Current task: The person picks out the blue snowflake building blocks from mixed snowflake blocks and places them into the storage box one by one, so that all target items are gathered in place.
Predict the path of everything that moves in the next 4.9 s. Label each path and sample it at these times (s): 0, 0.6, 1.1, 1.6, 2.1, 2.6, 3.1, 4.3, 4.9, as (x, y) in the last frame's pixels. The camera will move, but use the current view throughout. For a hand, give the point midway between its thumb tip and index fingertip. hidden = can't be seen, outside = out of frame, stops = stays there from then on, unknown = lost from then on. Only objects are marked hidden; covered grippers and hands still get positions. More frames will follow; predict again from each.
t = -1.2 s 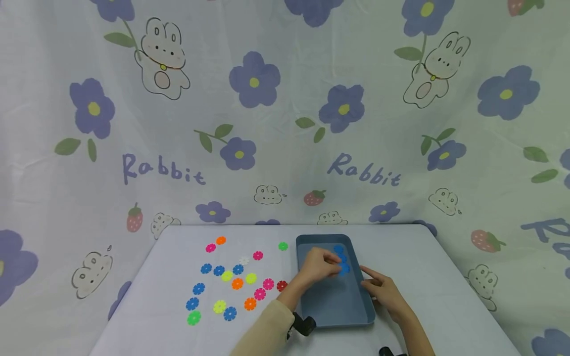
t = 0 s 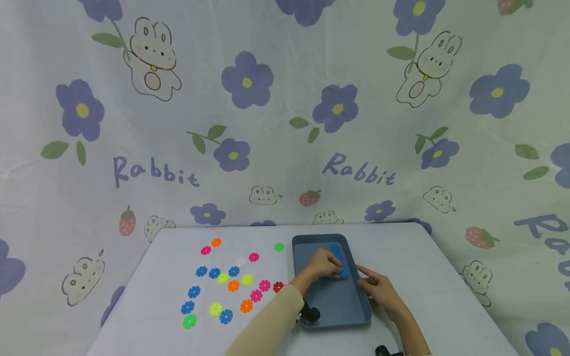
left hand: (338, 273) (337, 277) (338, 278) (338, 278) (338, 279) (338, 279) (331, 273) (265, 288) (232, 303)

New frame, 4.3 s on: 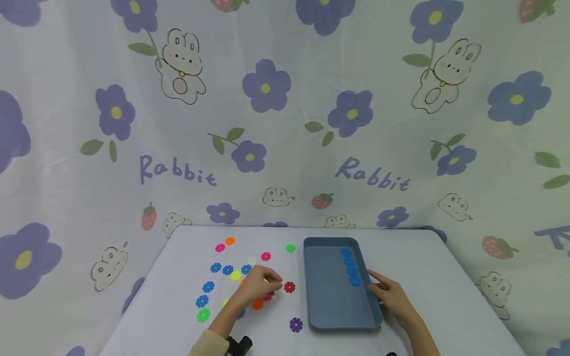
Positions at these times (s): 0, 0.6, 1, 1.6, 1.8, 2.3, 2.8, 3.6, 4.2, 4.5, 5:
blue snowflake block: (240, 313) (240, 313) (240, 313) (238, 312) (237, 313) (240, 308) (254, 305) (280, 292) (300, 284) (313, 283) (331, 282)
left hand: (276, 287) (244, 300) (234, 312) (234, 319) (234, 319) (239, 313) (252, 305) (275, 291) (296, 283) (308, 283) (326, 282)

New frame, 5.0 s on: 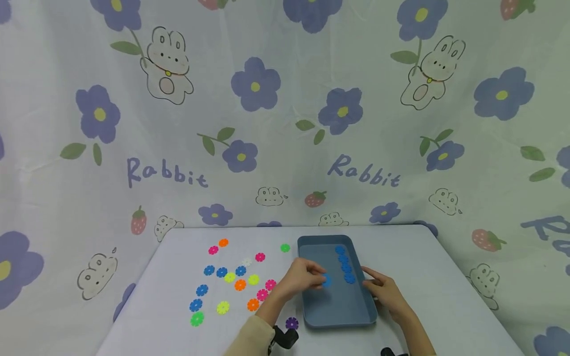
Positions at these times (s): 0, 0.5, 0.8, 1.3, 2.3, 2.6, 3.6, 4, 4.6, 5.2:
blue snowflake block: (327, 280) (341, 273) (347, 271) (350, 278) (352, 288) stops
left hand: (321, 280) (336, 274) (341, 273) (345, 279) (347, 289) (347, 290) (348, 292) (348, 292) (348, 292) (339, 281)

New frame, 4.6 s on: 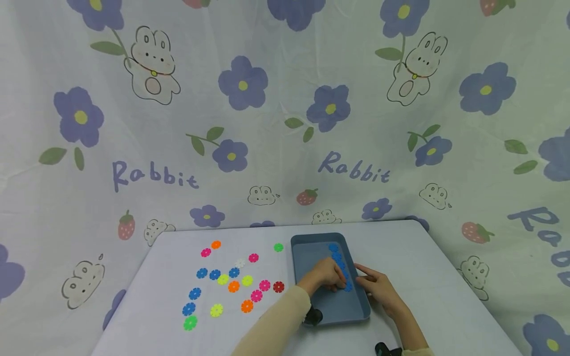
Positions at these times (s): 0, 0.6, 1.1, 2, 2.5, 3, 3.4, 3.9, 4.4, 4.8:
left hand: (341, 290) (333, 279) (303, 265) (226, 272) (196, 288) (178, 303) (177, 307) (177, 308) stops

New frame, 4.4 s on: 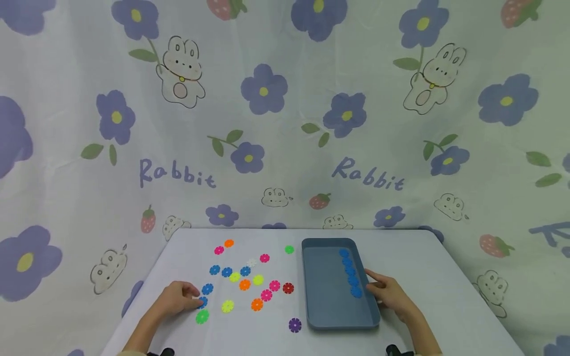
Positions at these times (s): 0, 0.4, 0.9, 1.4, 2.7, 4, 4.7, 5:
blue snowflake block: (202, 302) (201, 302) (200, 301) (209, 291) (287, 260) (337, 240) (341, 251) (337, 253)
left hand: (192, 304) (194, 306) (194, 307) (200, 295) (280, 260) (331, 239) (332, 251) (329, 254)

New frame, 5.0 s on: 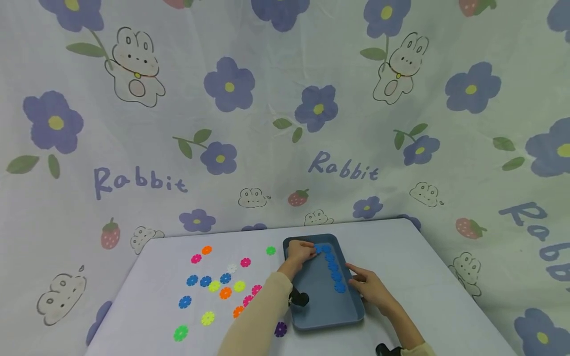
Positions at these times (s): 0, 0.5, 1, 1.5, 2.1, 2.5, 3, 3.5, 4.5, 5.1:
left hand: (310, 250) (308, 253) (308, 253) (308, 254) (307, 254) (308, 254) (305, 248) (283, 249) (205, 277) (176, 295)

